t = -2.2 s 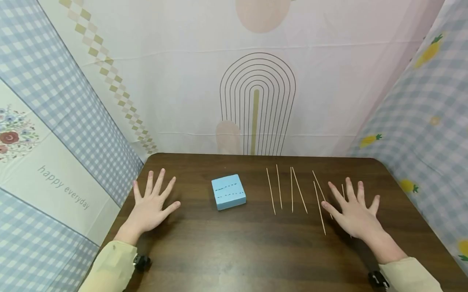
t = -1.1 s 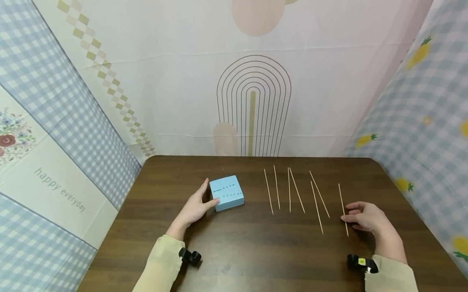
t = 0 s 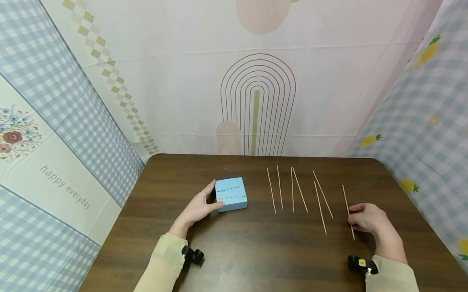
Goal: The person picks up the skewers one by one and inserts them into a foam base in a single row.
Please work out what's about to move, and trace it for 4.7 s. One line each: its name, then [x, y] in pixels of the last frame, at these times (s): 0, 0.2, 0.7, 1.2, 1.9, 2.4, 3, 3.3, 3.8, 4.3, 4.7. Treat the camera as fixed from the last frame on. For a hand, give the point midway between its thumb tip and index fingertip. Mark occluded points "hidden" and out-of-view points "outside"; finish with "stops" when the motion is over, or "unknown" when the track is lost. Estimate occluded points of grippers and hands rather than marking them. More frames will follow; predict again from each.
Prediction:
thin wooden skewer: [348, 212] [349, 212] [346, 205] [298, 171] [228, 171] [225, 175] [222, 179] [220, 181] [220, 183] [219, 187] [220, 187]
right hand: [350, 215] [350, 215] [348, 207] [294, 183] [225, 189] [223, 190] [221, 192] [220, 194] stops

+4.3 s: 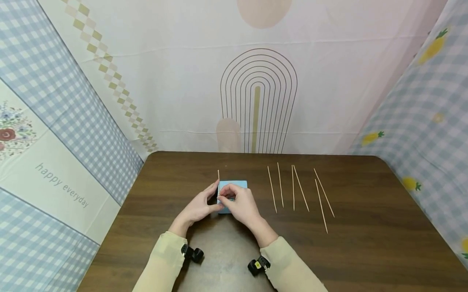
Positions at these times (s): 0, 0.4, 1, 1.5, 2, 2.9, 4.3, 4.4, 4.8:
right hand: [221, 195] [221, 196] [221, 196] [221, 195] [222, 195] [288, 185] [327, 197] [328, 197] [330, 200]

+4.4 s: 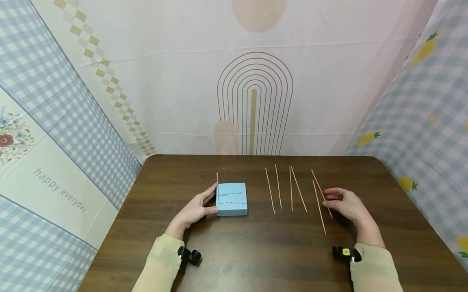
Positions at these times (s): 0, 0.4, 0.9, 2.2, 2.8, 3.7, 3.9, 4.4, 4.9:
thin wooden skewer: [322, 194] [322, 194] [321, 195] [330, 179] [267, 170] [229, 179] [228, 180] [226, 183] [226, 184]
right hand: [325, 197] [327, 200] [329, 200] [325, 190] [263, 182] [225, 192] stops

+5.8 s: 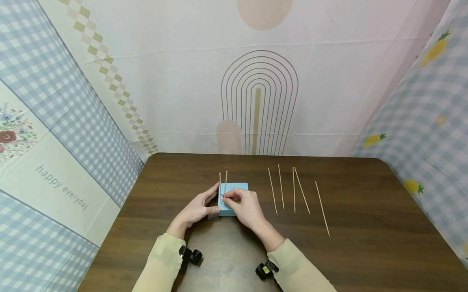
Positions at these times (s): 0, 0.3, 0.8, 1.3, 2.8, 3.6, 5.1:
right hand: [224, 198] [224, 198] [224, 199] [224, 199] [223, 199] [224, 198] [302, 192]

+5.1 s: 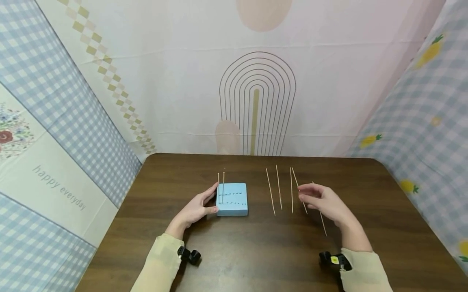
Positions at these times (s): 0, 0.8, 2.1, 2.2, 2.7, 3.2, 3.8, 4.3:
thin wooden skewer: [320, 208] [320, 208] [321, 205] [323, 204] [326, 197] [325, 192] [324, 176] [261, 178]
right hand: [300, 192] [323, 205] [324, 203] [324, 203] [325, 198] [322, 193] [318, 177] [258, 185]

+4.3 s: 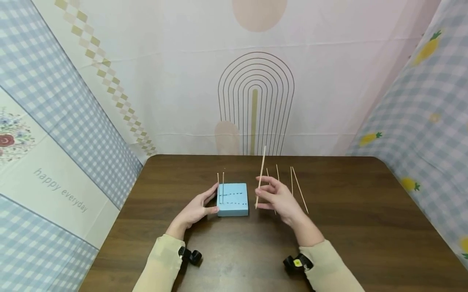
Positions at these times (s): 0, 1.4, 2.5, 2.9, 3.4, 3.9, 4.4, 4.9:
thin wooden skewer: [260, 178] [228, 183] [228, 187] stops
right hand: [258, 185] [228, 195] [228, 199] stops

